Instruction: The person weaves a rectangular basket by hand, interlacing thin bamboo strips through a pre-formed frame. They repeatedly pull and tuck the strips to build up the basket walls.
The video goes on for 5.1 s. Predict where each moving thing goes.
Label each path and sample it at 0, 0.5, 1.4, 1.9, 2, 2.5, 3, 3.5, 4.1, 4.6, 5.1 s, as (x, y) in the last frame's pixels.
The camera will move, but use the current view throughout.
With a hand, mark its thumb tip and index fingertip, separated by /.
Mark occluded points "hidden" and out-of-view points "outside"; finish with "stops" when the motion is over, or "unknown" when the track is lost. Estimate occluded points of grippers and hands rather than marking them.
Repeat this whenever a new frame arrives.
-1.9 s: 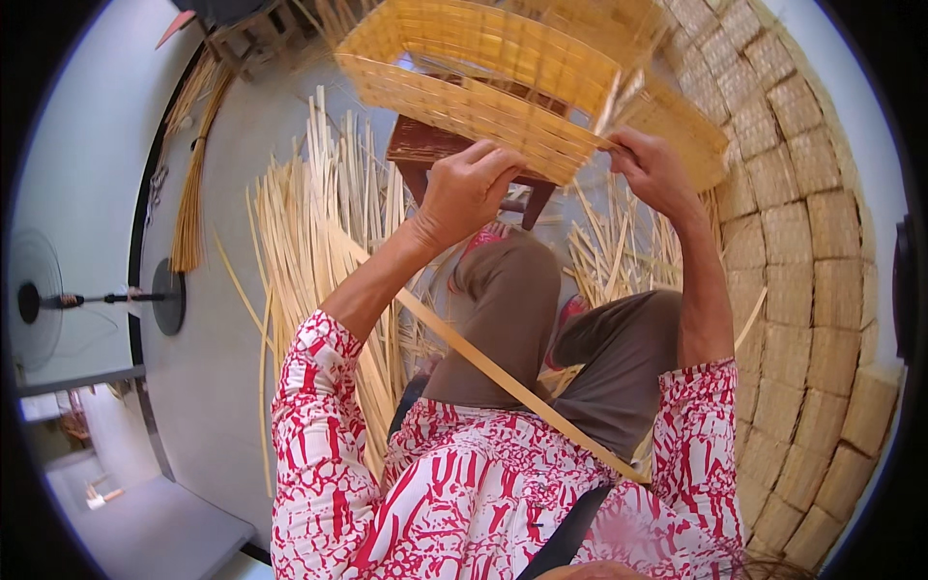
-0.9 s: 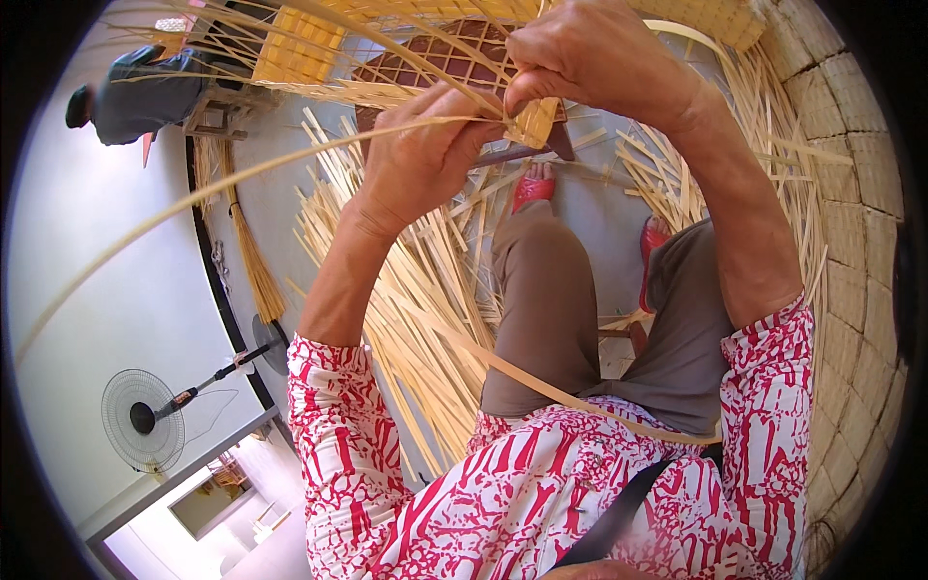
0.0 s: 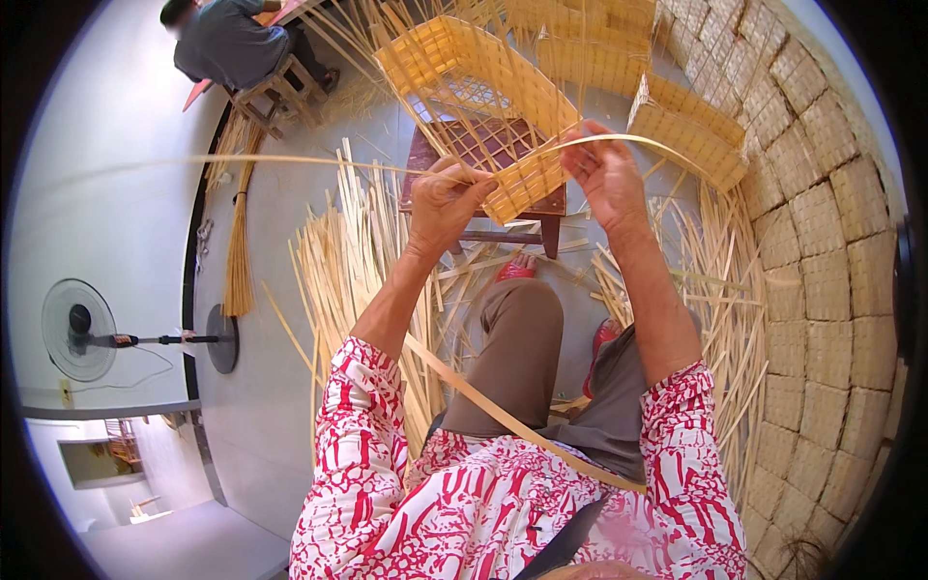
rectangular woven bamboo basket: (478, 116) (472, 105) (479, 100) (482, 104) (480, 104) (475, 105) (474, 111) (473, 139) (458, 141) (466, 143) (489, 150)
long flat bamboo weaving strip: (616, 138) (646, 230) (640, 231) (624, 150) (624, 158) (621, 135) (580, 113) (563, 161) (539, 179) (594, 129) (591, 137)
left hand: (491, 183)/(488, 177) (503, 179)/(498, 173) (490, 182)/(490, 176) (487, 163)/(487, 158) (483, 161)/(483, 156) (484, 155)/(484, 150) (462, 171)/(461, 170) (426, 178)/(424, 171) (499, 200)/(496, 175) (500, 198)/(505, 191) (496, 220)/(501, 214)
right hand: (595, 132)/(580, 128) (530, 174)/(498, 126) (598, 97)/(586, 64) (662, 115)/(639, 116) (666, 130)/(641, 125) (673, 163)/(654, 159) (599, 157)/(612, 74) (571, 164)/(575, 161) (540, 184)/(556, 183) (525, 199)/(544, 188) (514, 212)/(548, 186)

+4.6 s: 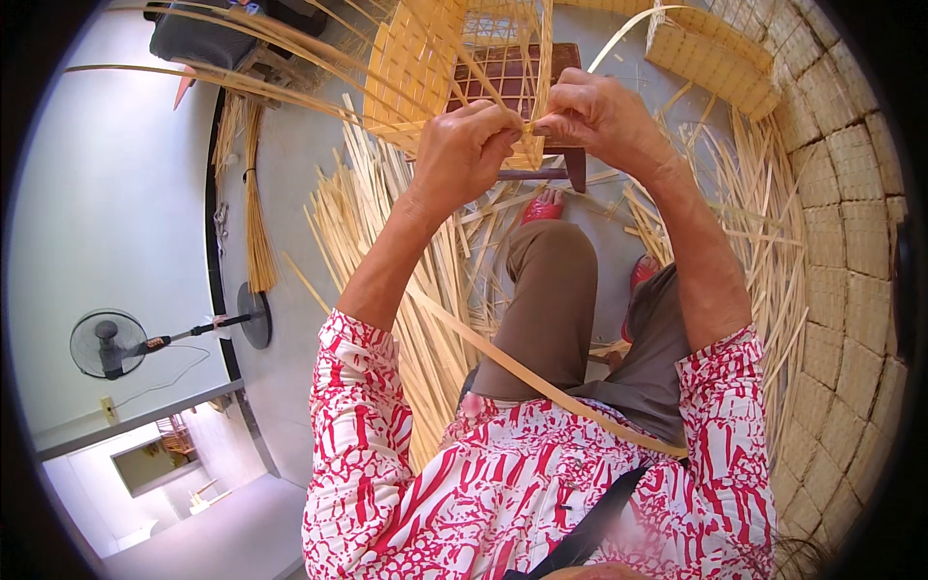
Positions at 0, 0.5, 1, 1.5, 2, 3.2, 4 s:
rectangular woven bamboo basket: (461, 75) (488, 79) (494, 71) (499, 32) (498, 21) (493, 25) (483, 58)
long flat bamboo weaving strip: (609, 46) (606, 54) (550, 128) (603, 13) (663, 106) (591, 81) (552, 59)
left hand: (511, 131)/(515, 123) (507, 156)/(512, 149) (505, 154)/(502, 136) (463, 118)/(461, 113) (479, 115)/(473, 109) (469, 104)/(465, 105) (427, 178)/(424, 171)
right hand: (538, 129)/(560, 116) (526, 145)/(563, 114) (517, 142)/(553, 111) (551, 87)/(538, 69) (557, 32)/(522, 41) (582, 50)/(581, 35) (618, 58)/(608, 52)

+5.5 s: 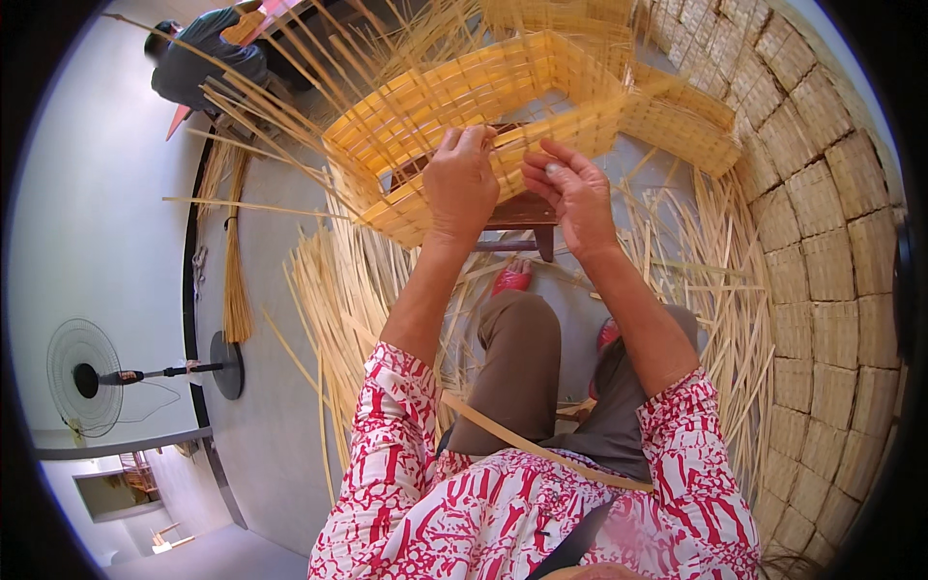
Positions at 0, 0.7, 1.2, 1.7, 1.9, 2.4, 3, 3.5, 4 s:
rectangular woven bamboo basket: (471, 133) (461, 132) (465, 132) (461, 134) (463, 133) (463, 134) (444, 143) (440, 146) (430, 154)
long flat bamboo weaving strip: (566, 119) (593, 115) (677, 219) (674, 204) (718, 172) (622, 133) (615, 143) (618, 140) (594, 151)
left hand: (483, 141)/(486, 129) (528, 141)/(526, 128) (536, 153)/(533, 145) (536, 153)/(534, 146) (531, 144)/(527, 139) (528, 122)/(531, 123) (479, 155)/(476, 152) (495, 147)/(488, 144) (462, 155)/(457, 149)
right hand: (549, 164)/(540, 145) (612, 136)/(606, 122) (566, 122)/(544, 91) (601, 97)/(604, 79) (619, 93)/(612, 91) (610, 96)/(616, 77) (605, 146)/(601, 136) (628, 138)/(621, 131) (602, 153)/(594, 144)

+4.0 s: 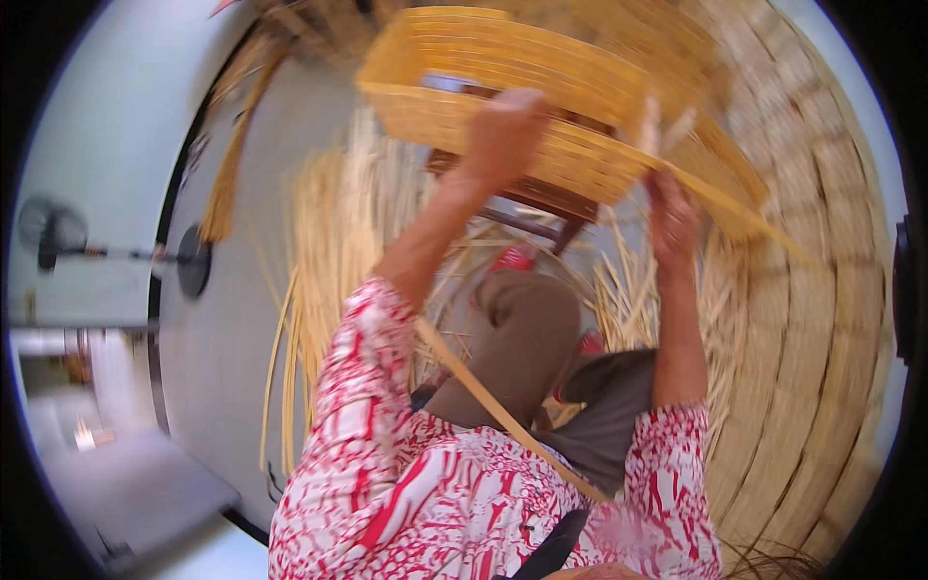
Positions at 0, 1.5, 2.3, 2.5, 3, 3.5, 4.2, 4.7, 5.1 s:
rectangular woven bamboo basket: (508, 104) (535, 99) (541, 108) (544, 110) (537, 97) (513, 87) (524, 83) stops
long flat bamboo weaving strip: (667, 170) (730, 211) (695, 188) (694, 183) (693, 162) (646, 129) (635, 313) (623, 228) (663, 107)
left hand: (543, 117)/(541, 109) (598, 166)/(591, 161) (570, 203)/(572, 197) (561, 207)/(565, 200) (554, 195)/(550, 179) (526, 176)/(523, 171) (519, 187)/(521, 179) (519, 187)/(519, 180) (512, 176)/(513, 168)
right hand: (668, 175)/(663, 164) (618, 172)/(607, 168) (591, 191)/(612, 194) (581, 197)/(611, 193) (580, 180)/(598, 169) (625, 144)/(606, 134) (584, 149)/(578, 149) (635, 123)/(610, 118) (657, 128)/(643, 127)

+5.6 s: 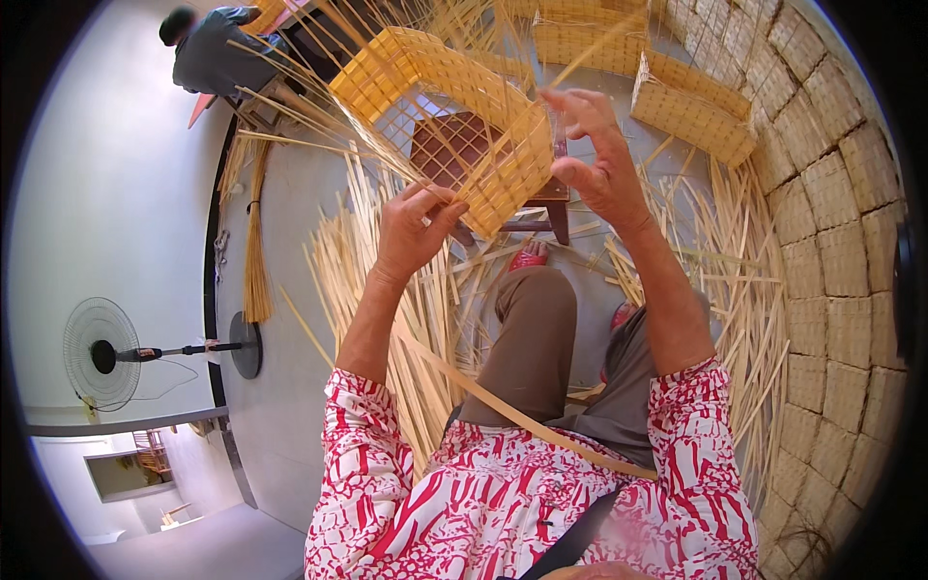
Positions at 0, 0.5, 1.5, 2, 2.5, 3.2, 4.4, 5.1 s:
rectangular woven bamboo basket: (447, 128) (431, 154) (460, 151) (470, 146) (467, 138) (498, 127) (511, 95) (508, 81)
long flat bamboo weaving strip: (558, 80) (515, 138) (584, 180) (625, 160) (632, 141) (603, 147) (534, 111) (613, 254)
left hand: (461, 206)/(455, 199) (401, 232)/(396, 229) (387, 169)/(383, 146) (458, 197)/(445, 166) (497, 178)/(494, 171) (492, 223)/(487, 217) (475, 185)/(465, 180) (483, 186)/(476, 172)
right hand: (551, 139)/(554, 96) (535, 137)/(527, 131) (542, 186)/(532, 181) (544, 176)/(541, 173) (532, 170)/(527, 168) (502, 210)/(534, 192) (543, 135)/(530, 130) (496, 189)/(481, 173)

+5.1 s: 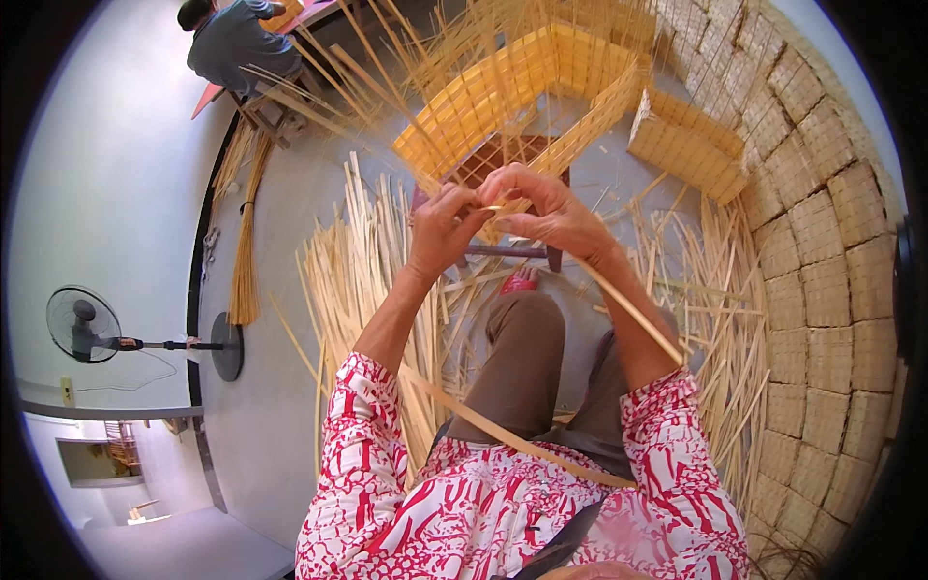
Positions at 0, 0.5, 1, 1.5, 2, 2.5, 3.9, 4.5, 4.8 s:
rectangular woven bamboo basket: (522, 119) (517, 119) (527, 130) (519, 130) (516, 136) (511, 123) (504, 130) stops
long flat bamboo weaving strip: (602, 283) (596, 263) (536, 111) (514, 150) (521, 149) (510, 142) (557, 168) (558, 193) (556, 154)
left hand: (487, 213)/(482, 199) (487, 204)/(481, 190) (483, 200)/(475, 193) (444, 187)/(442, 178) (410, 177)/(405, 172) (402, 113)/(403, 88) (495, 168)/(492, 162) (498, 166)/(496, 161) (498, 160)/(496, 157)
right hand: (504, 217)/(491, 201) (529, 166)/(520, 150) (579, 144)/(556, 156) (550, 156)/(545, 152) (555, 150)/(547, 145) (545, 155)/(535, 144) (568, 119)/(526, 121) (521, 159)/(511, 126) (517, 149)/(513, 144)

